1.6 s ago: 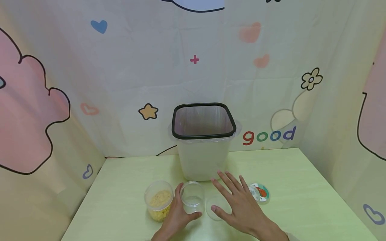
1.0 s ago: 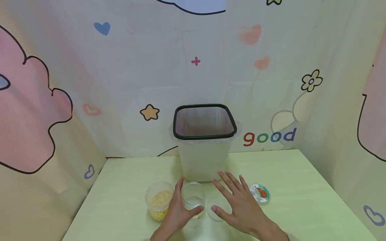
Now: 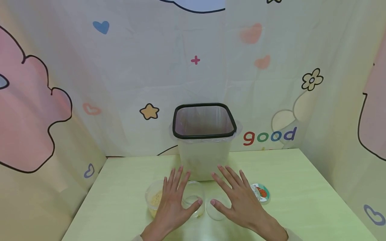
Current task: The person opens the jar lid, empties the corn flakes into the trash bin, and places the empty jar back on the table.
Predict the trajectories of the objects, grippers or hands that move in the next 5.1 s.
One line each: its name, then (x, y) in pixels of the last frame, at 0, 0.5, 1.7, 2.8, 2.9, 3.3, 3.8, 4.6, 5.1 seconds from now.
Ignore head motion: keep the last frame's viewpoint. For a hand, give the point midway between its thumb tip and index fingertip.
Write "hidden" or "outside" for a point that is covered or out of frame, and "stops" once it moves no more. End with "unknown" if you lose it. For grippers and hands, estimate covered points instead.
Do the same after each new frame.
clear plastic jar of corn flakes: (156, 202) (156, 202) (156, 202) (161, 201) (161, 201) (162, 200) (161, 197) (167, 185) (177, 180)
large translucent round jar lid: (155, 194) (155, 194) (155, 194) (159, 194) (160, 194) (160, 193) (160, 189) (168, 179) (180, 174)
left hand: (197, 181) (194, 183) (158, 185) (161, 194) (162, 194) (164, 193) (164, 188) (171, 179) (182, 174)

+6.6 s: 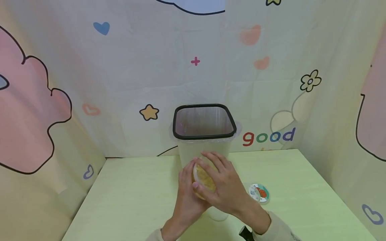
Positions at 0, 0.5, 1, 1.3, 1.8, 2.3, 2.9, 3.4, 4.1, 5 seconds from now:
clear plastic jar of corn flakes: (201, 179) (202, 180) (201, 182) (202, 188) (200, 190) (198, 185) stops
large translucent round jar lid: (206, 177) (207, 177) (207, 180) (210, 186) (208, 188) (208, 181) stops
left hand: (208, 174) (207, 176) (208, 178) (210, 182) (208, 183) (204, 179) stops
right hand: (196, 168) (196, 170) (197, 174) (199, 186) (197, 190) (201, 171) (201, 169) (201, 178) (203, 187) (199, 168)

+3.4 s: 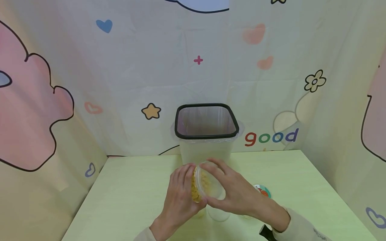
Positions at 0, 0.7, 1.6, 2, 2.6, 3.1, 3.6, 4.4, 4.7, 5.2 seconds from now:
right hand: (202, 178) (204, 187) (200, 168) (199, 179) (202, 184) (206, 162) (201, 176) (202, 180) (208, 162) (204, 173)

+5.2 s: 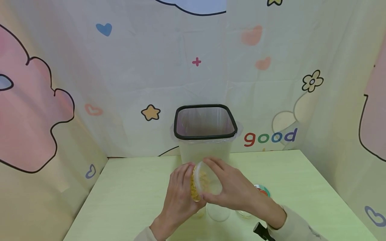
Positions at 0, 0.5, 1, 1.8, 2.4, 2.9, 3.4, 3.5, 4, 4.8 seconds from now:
clear plastic jar of corn flakes: (198, 183) (198, 184) (198, 183) (198, 183) (198, 184) (198, 183) (195, 184) (194, 183) (190, 181) (175, 177)
left hand: (201, 177) (202, 179) (202, 178) (202, 179) (202, 179) (202, 178) (199, 178) (199, 178) (193, 175) (177, 173)
right hand: (202, 172) (205, 181) (208, 164) (205, 177) (202, 176) (201, 172) (199, 179) (200, 179) (203, 175) (202, 172)

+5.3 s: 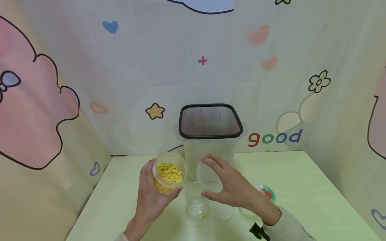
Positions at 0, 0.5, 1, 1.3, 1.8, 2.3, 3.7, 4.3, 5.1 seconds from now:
clear plastic jar of corn flakes: (168, 175) (155, 175) (142, 177) (135, 180) (127, 181) (126, 182) (128, 183) stops
large translucent round jar lid: (210, 176) (199, 183) (186, 189) (176, 196) (168, 206) (164, 212) (173, 213) stops
left hand: (171, 171) (159, 172) (146, 173) (139, 177) (132, 178) (131, 178) (132, 179) (133, 180) (134, 177)
right hand: (201, 173) (189, 180) (178, 188) (169, 193) (161, 203) (159, 208) (167, 208) (167, 210) (160, 204)

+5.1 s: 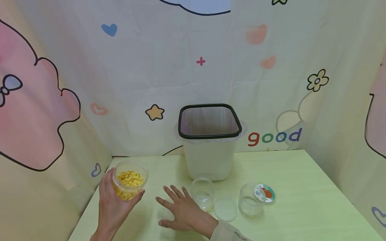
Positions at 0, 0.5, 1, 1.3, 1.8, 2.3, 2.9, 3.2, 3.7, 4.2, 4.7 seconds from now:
clear plastic jar of corn flakes: (130, 181) (131, 177) (138, 173) (145, 166) (155, 158) (159, 152) (164, 143) (166, 141) (170, 133) (176, 123) (181, 115)
left hand: (134, 177) (136, 173) (143, 167) (149, 163) (158, 156) (162, 150) (167, 142) (168, 139) (173, 132) (178, 123) (181, 115)

